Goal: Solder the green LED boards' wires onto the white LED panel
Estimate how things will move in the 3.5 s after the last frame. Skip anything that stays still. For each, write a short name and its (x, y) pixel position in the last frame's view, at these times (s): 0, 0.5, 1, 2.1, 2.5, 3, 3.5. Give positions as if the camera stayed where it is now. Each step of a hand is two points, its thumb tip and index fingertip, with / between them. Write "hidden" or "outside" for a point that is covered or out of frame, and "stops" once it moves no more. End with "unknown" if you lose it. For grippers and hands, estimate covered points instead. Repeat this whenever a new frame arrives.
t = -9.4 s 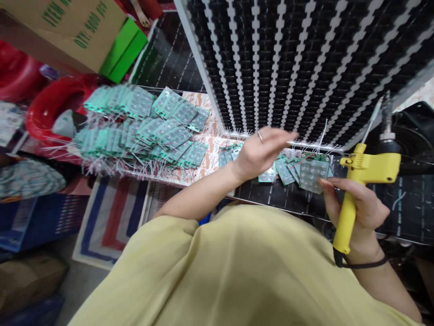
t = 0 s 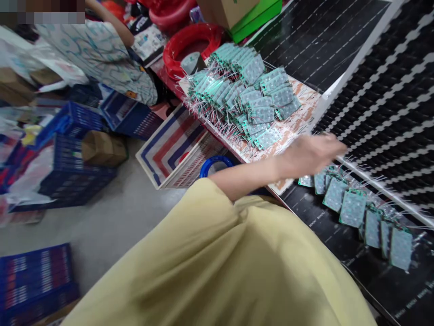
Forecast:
green LED board with wires: hidden hidden (334, 183) (426, 249) (427, 249) (423, 252) (425, 256)
left hand: (332, 152)/(336, 153) (263, 120)/(260, 113) (356, 136)/(347, 145) (402, 219)/(402, 220) (407, 245)/(430, 260) outside/(421, 178) (425, 237)/outside

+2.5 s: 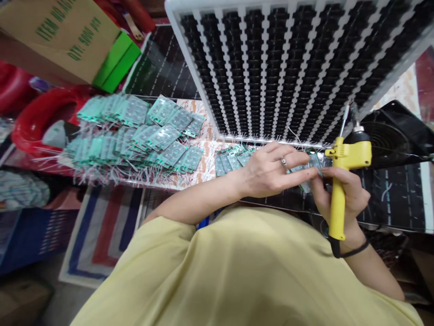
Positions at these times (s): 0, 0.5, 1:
left hand: (299, 175)/(312, 175) (284, 120)/(286, 126) (301, 163)/(311, 155)

